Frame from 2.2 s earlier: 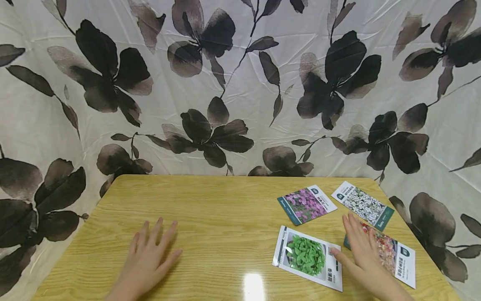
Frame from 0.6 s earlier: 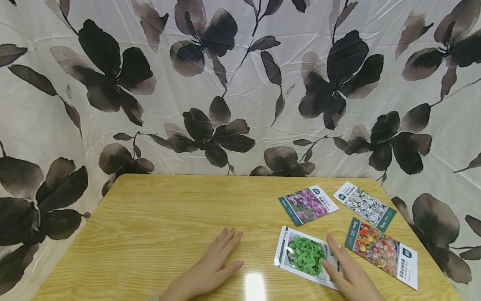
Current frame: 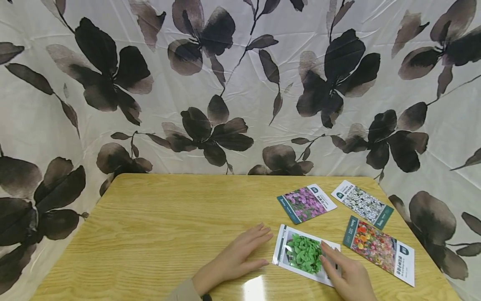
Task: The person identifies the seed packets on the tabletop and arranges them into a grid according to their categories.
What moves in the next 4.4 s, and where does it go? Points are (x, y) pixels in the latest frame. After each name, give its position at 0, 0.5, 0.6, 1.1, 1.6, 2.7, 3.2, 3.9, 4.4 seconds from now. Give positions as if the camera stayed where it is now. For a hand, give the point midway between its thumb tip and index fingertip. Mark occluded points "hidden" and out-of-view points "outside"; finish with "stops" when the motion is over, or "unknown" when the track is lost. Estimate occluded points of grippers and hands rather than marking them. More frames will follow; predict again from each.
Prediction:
white seed packet with green leaves: (307, 255) (307, 254) (307, 254) (307, 253) (307, 254) (304, 256) (302, 257) (297, 261) (291, 265)
left hand: (262, 246) (277, 252) (278, 254) (284, 259) (282, 257) (281, 258) (279, 259) (275, 265) (271, 270)
right hand: (312, 250) (307, 255) (307, 255) (303, 256) (306, 254) (302, 257) (300, 258) (295, 260) (291, 262)

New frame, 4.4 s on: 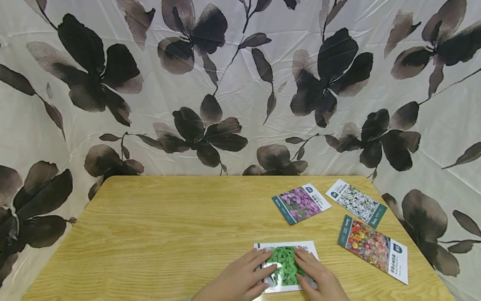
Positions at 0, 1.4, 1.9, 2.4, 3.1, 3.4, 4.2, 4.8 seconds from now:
white seed packet with green leaves: (286, 267) (280, 266) (276, 266) (272, 264) (267, 258) (265, 258) (261, 255) (258, 251)
left hand: (266, 273) (259, 275) (256, 275) (253, 274) (250, 272) stops
right hand: (286, 263) (279, 262) (275, 260) (271, 255) (264, 248) (262, 246) (256, 241) (248, 238)

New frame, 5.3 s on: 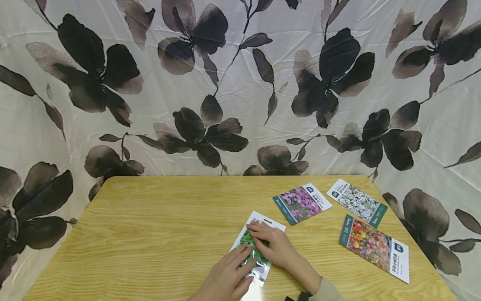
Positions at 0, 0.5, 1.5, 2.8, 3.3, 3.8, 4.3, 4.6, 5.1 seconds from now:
white seed packet with green leaves: (256, 247) (254, 245) (250, 241) (244, 236) (237, 228) (232, 223) (229, 219) (226, 216) (223, 214)
left hand: (249, 266) (247, 264) (244, 259) (239, 253) (233, 246) (228, 239) (224, 234) (222, 231) unknown
right hand: (243, 233) (242, 230) (242, 229) (238, 225) (232, 218) (227, 213) (223, 209) (219, 207) (217, 205)

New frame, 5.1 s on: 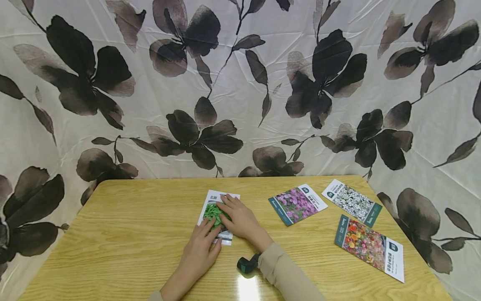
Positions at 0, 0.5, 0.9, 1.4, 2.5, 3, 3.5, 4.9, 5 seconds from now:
white seed packet with green leaves: (218, 217) (215, 216) (213, 213) (212, 211) (209, 208) stops
right hand: (212, 207) (208, 208) (206, 207) (204, 204) (202, 200) (202, 198) (209, 192) (256, 187) (261, 186)

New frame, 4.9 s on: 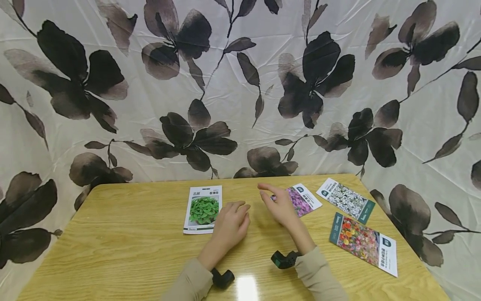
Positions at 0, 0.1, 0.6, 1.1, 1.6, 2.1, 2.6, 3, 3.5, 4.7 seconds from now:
left hand: (242, 209) (246, 209) (260, 208) (274, 206) (280, 203) (285, 206) (285, 208) (285, 211) (284, 213) (279, 220)
right hand: (251, 187) (255, 186) (275, 180) (294, 178) (296, 185) (294, 194) (292, 196) (292, 196) (291, 196) (284, 199)

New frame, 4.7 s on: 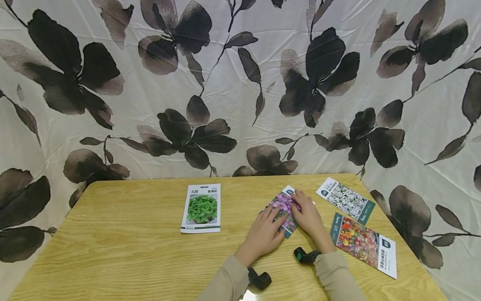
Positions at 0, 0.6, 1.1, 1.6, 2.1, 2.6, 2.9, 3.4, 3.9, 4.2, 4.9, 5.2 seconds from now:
seed packet with purple flowers: (286, 211) (283, 214) (278, 216) (275, 218) (272, 218) (268, 216) (265, 215) (264, 214) (260, 213) (259, 212) (254, 211) (251, 210)
left hand: (278, 220) (276, 225) (273, 228) (269, 231) (267, 231) (262, 229) (261, 228) (260, 226) (258, 226) (257, 226) (252, 225) (251, 223)
right hand: (284, 198) (279, 200) (273, 202) unknown

